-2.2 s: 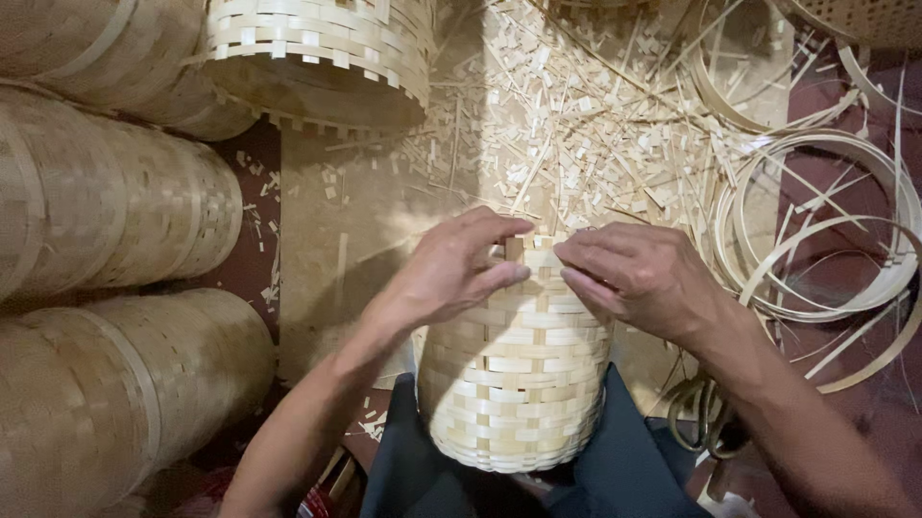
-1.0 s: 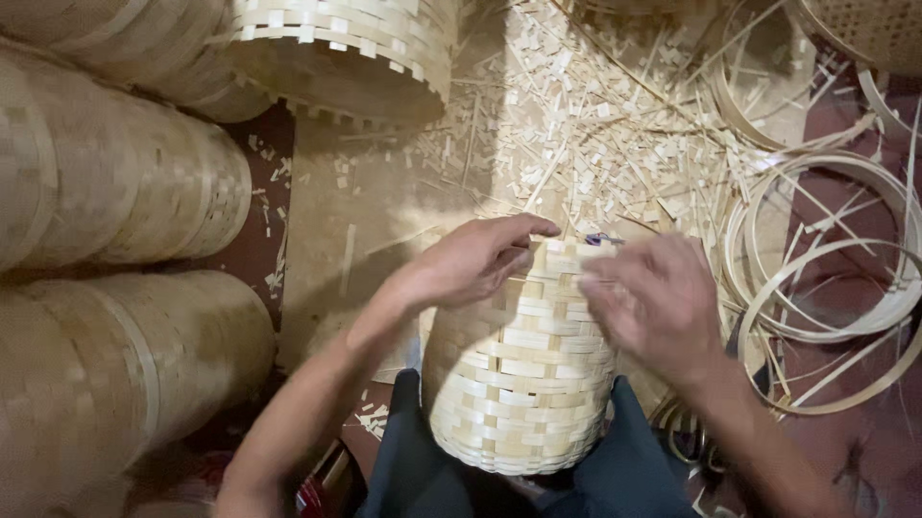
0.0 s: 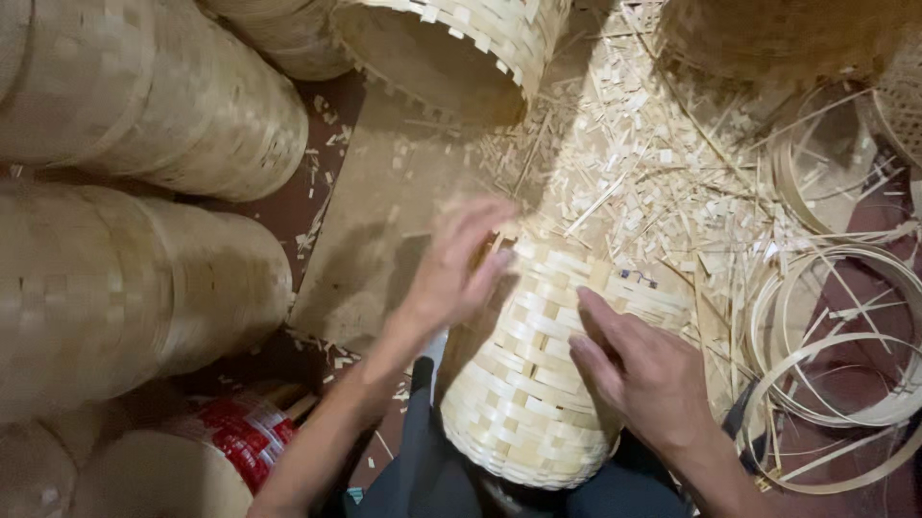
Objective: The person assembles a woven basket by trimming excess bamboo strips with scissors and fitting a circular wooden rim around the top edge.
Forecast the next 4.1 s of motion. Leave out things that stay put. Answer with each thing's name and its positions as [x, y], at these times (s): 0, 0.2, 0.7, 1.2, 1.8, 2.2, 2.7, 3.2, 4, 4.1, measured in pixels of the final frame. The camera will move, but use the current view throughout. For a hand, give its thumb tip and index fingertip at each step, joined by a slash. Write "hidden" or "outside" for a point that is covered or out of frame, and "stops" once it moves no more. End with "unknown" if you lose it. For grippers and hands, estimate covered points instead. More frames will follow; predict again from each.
woven bamboo basket: [540, 367] [542, 370] [545, 366] [548, 367] [560, 365] [560, 362] [552, 361] [564, 350] [536, 359] [539, 357]
left hand: [512, 250]/[519, 205] [526, 296]/[519, 236] [525, 306]/[509, 243] [528, 302]/[515, 250] [518, 293]/[517, 251] [503, 290]/[476, 233] [480, 280]/[462, 244] [467, 270]/[459, 246] [547, 289]/[540, 236] [545, 286]/[540, 236]
right hand: [572, 343]/[582, 289] [550, 330]/[556, 273] [558, 330]/[593, 264] [559, 337]/[585, 272] [614, 367]/[648, 313] [648, 356]/[682, 305] [647, 335]/[679, 293] [694, 332]/[720, 285] [548, 307]/[602, 245] [554, 309]/[602, 252]

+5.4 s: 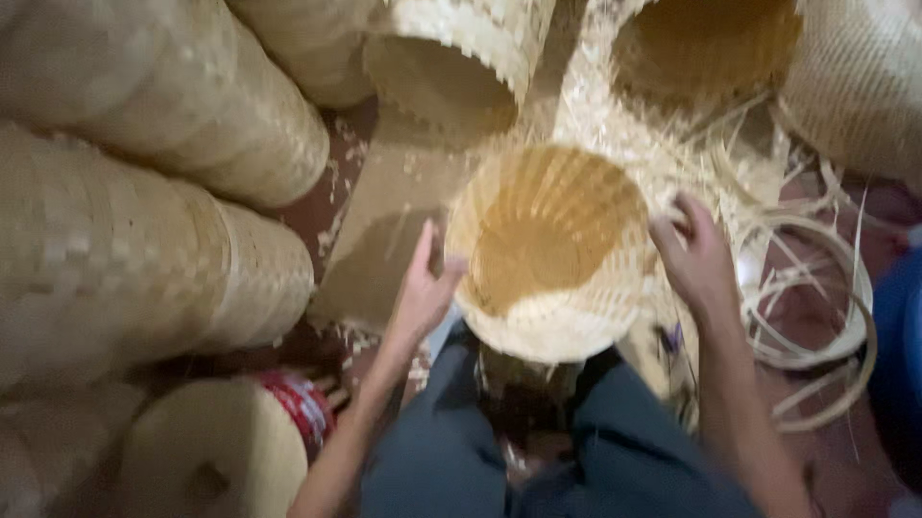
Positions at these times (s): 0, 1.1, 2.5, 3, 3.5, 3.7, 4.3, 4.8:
woven bamboo basket: [550, 253] [539, 230] [567, 326] [546, 266] [545, 270] [550, 267] [492, 311] [489, 294]
round wooden mold with block handle: [223, 449] [223, 449] [553, 185] [545, 224] [539, 237] [544, 238] [574, 234] [597, 241]
left hand: [456, 260]/[429, 230] [259, 381]/[240, 363] [600, 190]/[571, 180] [591, 226]/[560, 209] [578, 239]/[549, 224] [579, 238]/[546, 221] [465, 259]/[446, 217] [465, 277]/[459, 238]
right hand: [655, 217]/[676, 188] [622, 210]/[626, 205] [672, 227]/[644, 226] [655, 223]/[627, 217] [661, 227]/[637, 231] [653, 223]/[669, 198] [539, 257]/[579, 206] [568, 247]/[584, 220]

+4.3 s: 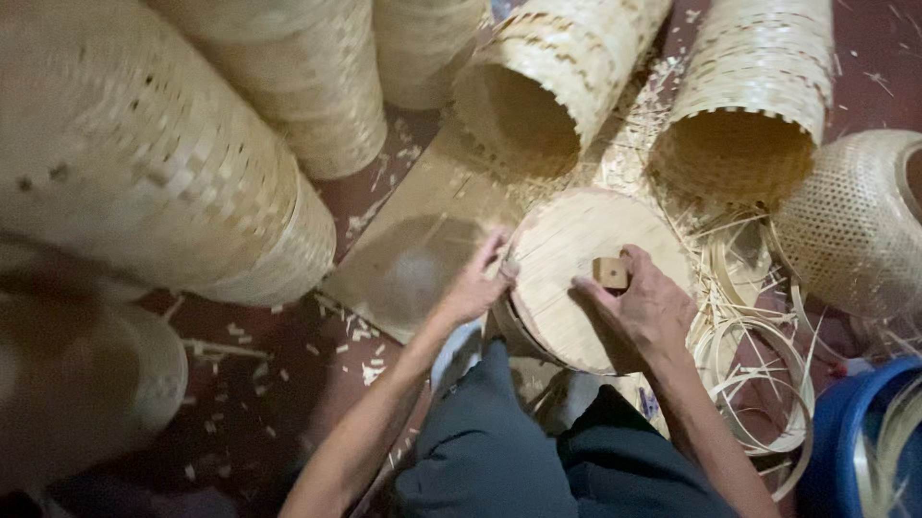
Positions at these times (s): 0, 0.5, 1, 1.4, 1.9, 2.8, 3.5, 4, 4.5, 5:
woven bamboo basket: [521, 319] [522, 304] [525, 313] [522, 316] [521, 322] [590, 316] [589, 313] [593, 290] [588, 304] [574, 307]
round wooden mold with block handle: [599, 281] [608, 289] [611, 289] [609, 293] [610, 295] [605, 305] [607, 298] [608, 277] [602, 294] [597, 297]
left hand: [518, 262]/[502, 225] [509, 280]/[504, 249] [530, 302]/[524, 283] [520, 307]/[515, 288] [518, 304]/[513, 287] [535, 284]/[521, 236] [528, 249]/[522, 221] [526, 230]/[526, 199] [523, 244]/[520, 196] [600, 327]/[582, 266]
right hand: [582, 282]/[624, 251] [608, 281]/[627, 262] [612, 284]/[632, 262] [612, 289]/[632, 267] [609, 289]/[629, 270] [598, 300]/[602, 279] [597, 284]/[598, 270] [593, 282]/[596, 264] [584, 284]/[594, 262] [697, 322]/[689, 309]

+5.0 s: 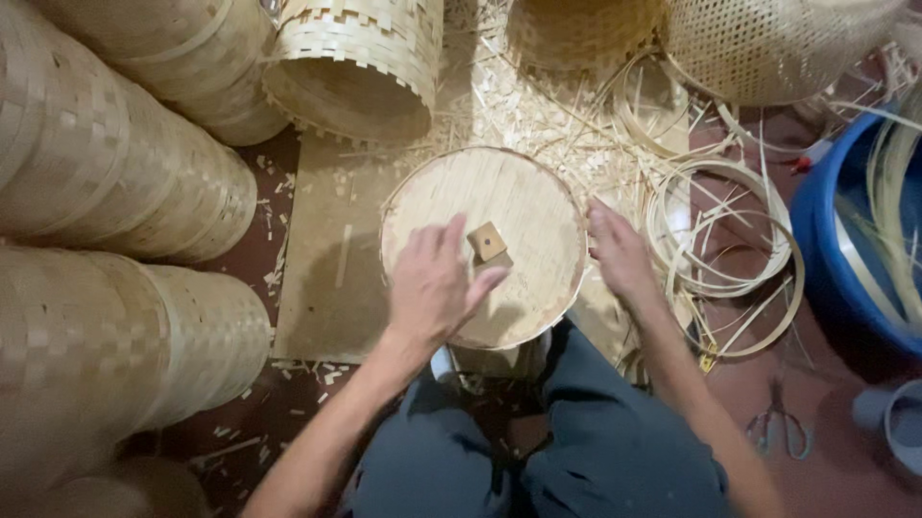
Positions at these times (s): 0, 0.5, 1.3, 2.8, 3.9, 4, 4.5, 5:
woven bamboo basket: [486, 256] [485, 258] [488, 258] [506, 245] [504, 241] [504, 241] [500, 250] [496, 248]
round wooden mold with block handle: [486, 248] [489, 247] [478, 255] [489, 241] [505, 235] [500, 235] [500, 237] [494, 240]
large brass-handled scissors: hidden [676, 334] hidden hidden [680, 393] [681, 351] [626, 282] [635, 264]
left hand: [502, 275]/[457, 225] [522, 247]/[477, 227] [392, 228]/[391, 203] [423, 264]/[413, 234] [533, 246]/[503, 226] [534, 246]/[503, 227] [535, 247]/[507, 226] [535, 242]/[490, 225]
right hand: [597, 214]/[591, 201] [587, 211]/[579, 199] [455, 259]/[475, 223] [470, 234]/[474, 227] [671, 393]/[696, 380] [670, 359]/[697, 333] [625, 291]/[667, 299] [635, 279]/[678, 265]

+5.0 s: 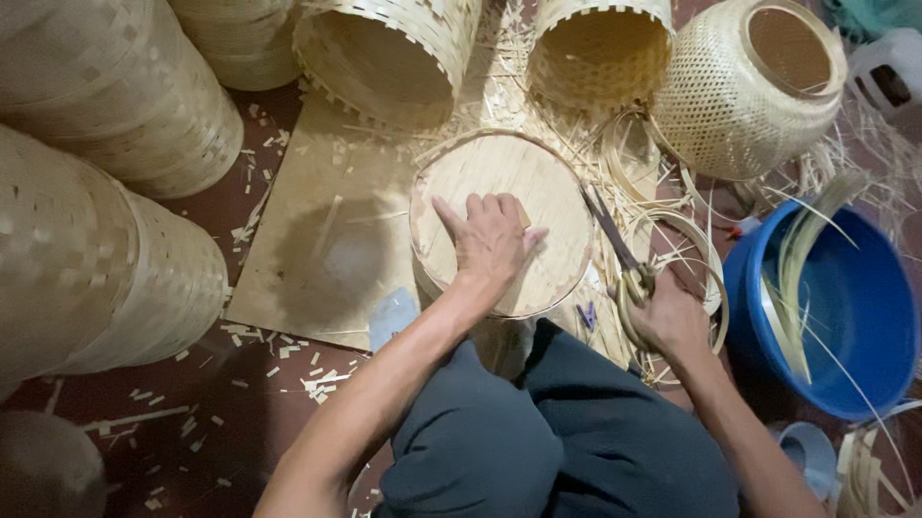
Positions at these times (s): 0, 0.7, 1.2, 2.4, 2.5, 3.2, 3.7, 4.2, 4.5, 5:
woven bamboo basket: [497, 236] [491, 231] [491, 238] [489, 251] [493, 257] [479, 252] [471, 256] [476, 261] [472, 272] [468, 265]
round wooden mold with block handle: [501, 224] [494, 221] [494, 227] [493, 241] [497, 249] [483, 242] [474, 248] [477, 250] [474, 262] [472, 253]
large brass-handled scissors: [630, 265] [622, 237] [619, 239] [606, 227] [597, 222] [602, 233] [587, 224] [608, 239] [596, 246] [599, 216]
left hand: [540, 234]/[501, 209] [524, 232]/[495, 203] [520, 239]/[499, 208] [510, 255]/[499, 231] [513, 259]/[504, 235] [489, 261]/[493, 224] [497, 260]/[483, 229] [475, 207]/[468, 162] [470, 193]/[465, 165] [417, 196]/[410, 176]
right hand: [617, 286]/[651, 282] [603, 262]/[647, 256] [607, 269]/[634, 257] [595, 254]/[625, 239] [586, 246]/[625, 237] [592, 256]/[619, 246] [579, 249]/[611, 238] [594, 255]/[620, 252] [578, 256]/[596, 255] [580, 237]/[616, 219]

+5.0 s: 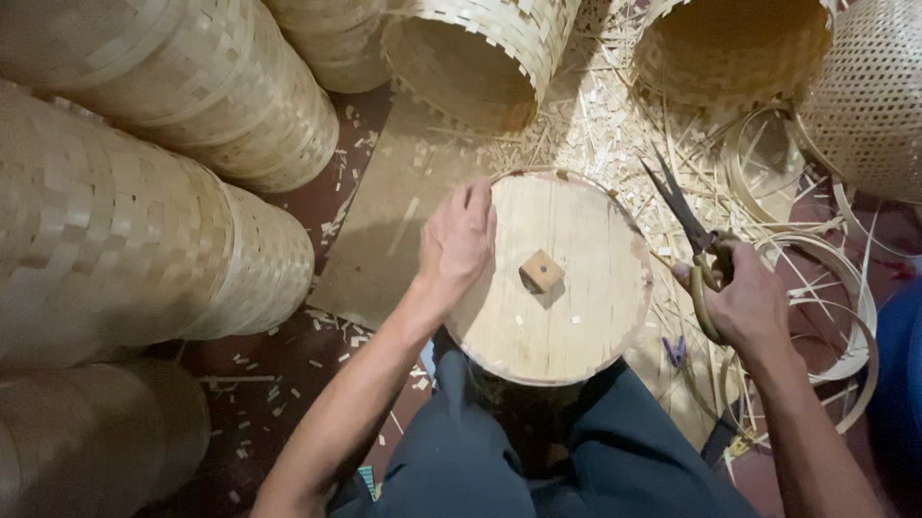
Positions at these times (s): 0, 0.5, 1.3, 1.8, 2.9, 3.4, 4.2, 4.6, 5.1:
woven bamboo basket: [539, 285] [536, 287] [528, 282] [525, 287] [533, 280] [525, 285] [523, 286] [518, 279] [514, 269]
round wooden mold with block handle: [542, 276] [538, 277] [529, 275] [527, 278] [534, 272] [526, 279] [524, 279] [518, 273] [515, 262]
large brass-handled scissors: [700, 245] [596, 135] [607, 146] [630, 160] [685, 282] [658, 266] [653, 251] [665, 264] [657, 252]
left hand: [490, 213]/[484, 193] [497, 191]/[484, 187] [550, 179]/[555, 167] [540, 184]/[552, 169] [541, 222]/[533, 176] [564, 288]/[518, 249] [553, 284]/[522, 254] [543, 280]/[522, 247] [539, 269]/[527, 220]
right hand: [672, 269]/[724, 250] [579, 169]/[592, 167] [588, 191]/[599, 183] [607, 192]/[617, 188] [669, 309]/[704, 291] [645, 298]/[693, 274] [640, 282]/[692, 260] [648, 297]/[695, 272] [644, 276]/[680, 262]

